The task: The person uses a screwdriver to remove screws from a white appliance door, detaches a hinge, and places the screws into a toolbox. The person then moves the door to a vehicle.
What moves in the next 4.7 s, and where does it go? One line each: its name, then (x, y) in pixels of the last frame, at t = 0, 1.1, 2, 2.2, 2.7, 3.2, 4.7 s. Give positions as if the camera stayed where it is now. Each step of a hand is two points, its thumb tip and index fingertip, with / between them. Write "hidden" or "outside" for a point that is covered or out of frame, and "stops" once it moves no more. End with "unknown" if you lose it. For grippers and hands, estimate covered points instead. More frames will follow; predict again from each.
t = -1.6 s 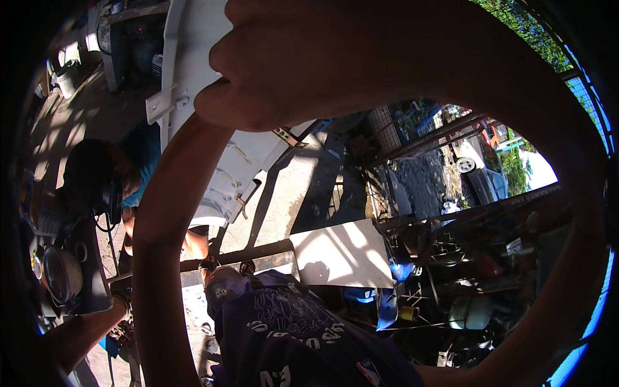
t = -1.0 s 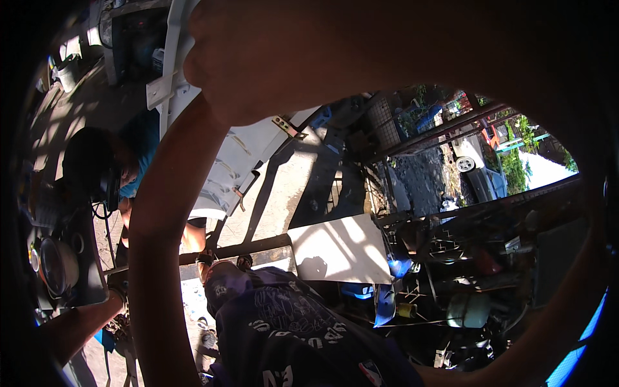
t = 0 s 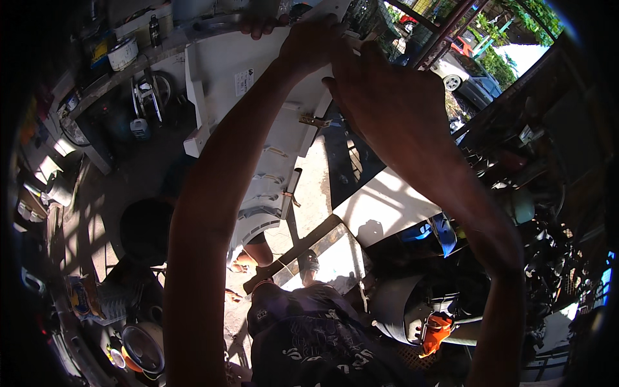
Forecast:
black and orange screwdriver: hidden (350, 105) (336, 225) (335, 235) (330, 250) (340, 252) (343, 243)
white door panel with brass brackets: (276, 126) (277, 113) (261, 111) stops
left hand: (336, 52)/(344, 26) (312, 41)/(311, 32) (279, 185)/(285, 182) (281, 190)/(288, 189) (275, 234)/(276, 231) (288, 215)/(290, 208) (300, 180)/(300, 180)
right hand: (335, 82)/(346, 57) (353, 118)/(336, 127) (336, 257)/(342, 225) (340, 264)/(344, 235) (334, 277)/(333, 255) (353, 269)/(350, 255) (352, 264)/(340, 242)

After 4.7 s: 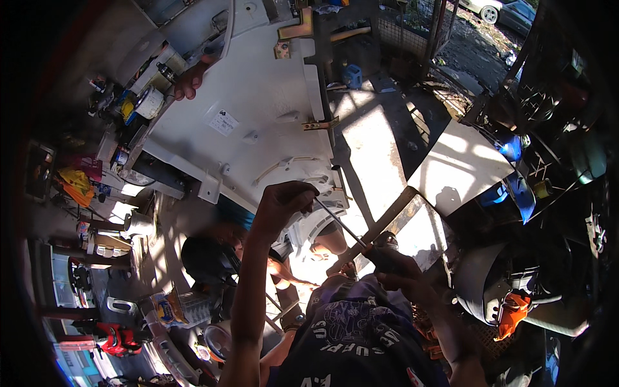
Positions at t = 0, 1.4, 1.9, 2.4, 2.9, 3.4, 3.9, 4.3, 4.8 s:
black and orange screwdriver: (368, 250) (273, 120) (269, 110) (270, 111) (268, 113) (266, 119) (276, 121) (283, 118) (282, 111)
white door panel with brass brackets: (256, 131) (250, 119) (272, 123) (270, 124) (273, 125) (271, 128) (271, 119) (247, 130) (253, 124)
left hand: (311, 192)/(315, 189) (271, 42)/(277, 6) (279, 50)/(290, 17) (281, 49)/(286, 23) (278, 51)/(282, 25) (276, 52)/(280, 25) (274, 56)/(279, 21) stops
right hand: (377, 274)/(367, 248) (284, 132)/(263, 137) (280, 117)/(255, 123) (282, 108)/(257, 115) (281, 106)/(258, 119) (279, 107)/(256, 127) (293, 112)/(275, 125) (290, 108)/(282, 116) (269, 168)/(272, 163)

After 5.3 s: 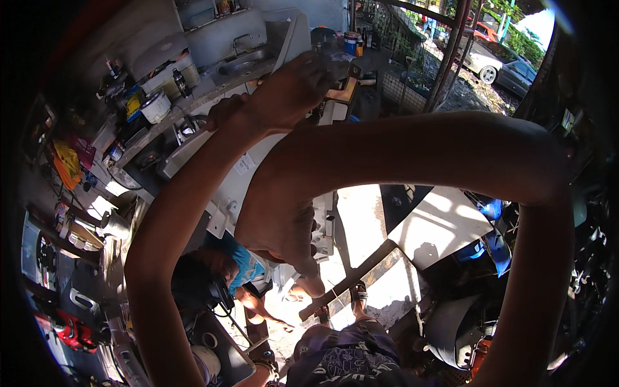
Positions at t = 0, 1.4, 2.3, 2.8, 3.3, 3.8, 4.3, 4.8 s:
black and orange screwdriver: hidden (271, 264) (306, 264) (298, 256) (270, 261) (281, 256) (313, 252) (328, 241)
white door panel with brass brackets: (253, 163) (283, 166) (284, 174) (276, 165) (281, 160) (267, 178) (274, 176) (279, 169)
left hand: (319, 102)/(333, 76) (334, 117)/(350, 90) (333, 111)/(347, 83) (331, 109)/(348, 80) (323, 113)/(338, 80) (322, 100)/(338, 80) (321, 106)/(335, 72) (308, 114)/(324, 82)
right hand: (294, 270)/(291, 240) (300, 260)/(285, 252) (292, 249)/(287, 238) (327, 257)/(316, 237) (301, 253)/(289, 237) (281, 251)/(282, 238) (286, 244)/(273, 234) (284, 237)/(282, 228)

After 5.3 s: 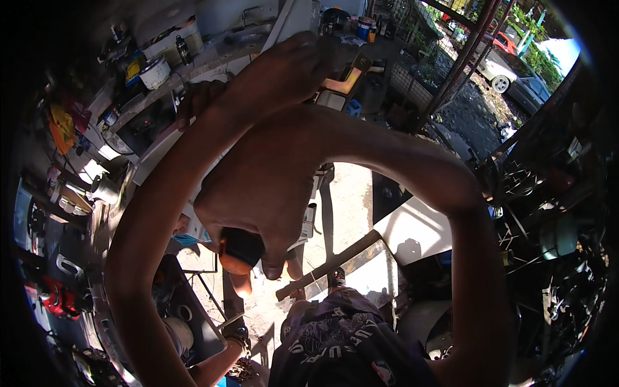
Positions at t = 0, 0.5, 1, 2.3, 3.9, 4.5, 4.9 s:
black and orange screwdriver: (240, 249) (272, 264) (291, 255) (265, 294) (352, 192) (308, 283) (269, 258)
white door panel with brass brackets: (221, 157) (244, 163) (209, 190) (252, 160) (284, 170) (270, 156) (312, 27)
left hand: (305, 85)/(325, 57) (303, 95)/(327, 66) (295, 110)/(326, 82) (310, 101)/(338, 63) (326, 110)/(355, 81) (319, 99)/(348, 72) (316, 92)/(336, 71)
right hand: (263, 259)/(246, 239) (246, 244)/(238, 230) (307, 317)/(301, 303) (293, 275)/(284, 258) (296, 283)/(328, 272) (286, 274)/(287, 251) (299, 262)/(291, 256)

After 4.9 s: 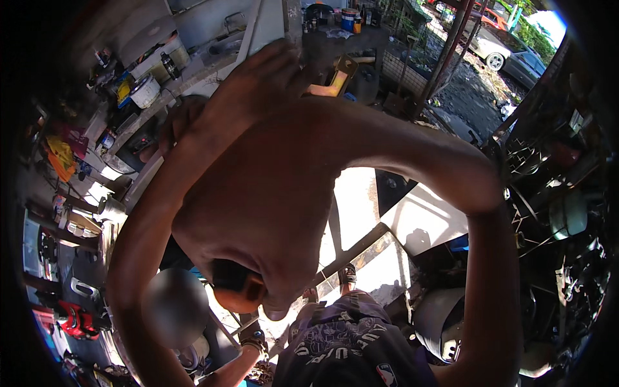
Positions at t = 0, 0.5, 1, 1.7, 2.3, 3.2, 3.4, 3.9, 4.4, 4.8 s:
black and orange screwdriver: (238, 283) (305, 287) (289, 189) (265, 307) (252, 300) (289, 190) (294, 189) (294, 203) (294, 195) (292, 197)
white door panel with brass brackets: (266, 29) (246, 167) (245, 179) (239, 176) (233, 170) (249, 174) stops
left hand: (282, 98)/(301, 71) (298, 107)/(326, 69) (286, 109)/(310, 71) (281, 107)/(300, 75) (285, 107)/(306, 71) (288, 104)/(310, 65) (296, 105)/(322, 63) (288, 106)/(313, 63) stops
right hand: (266, 286)/(260, 280) (243, 271)/(246, 257) (297, 299)/(280, 276) (250, 281)/(248, 268) (258, 296)/(252, 270) (233, 291)/(257, 273) (224, 279)/(251, 264) (266, 313)/(284, 297) (269, 295)/(286, 281) (272, 296)/(282, 285)

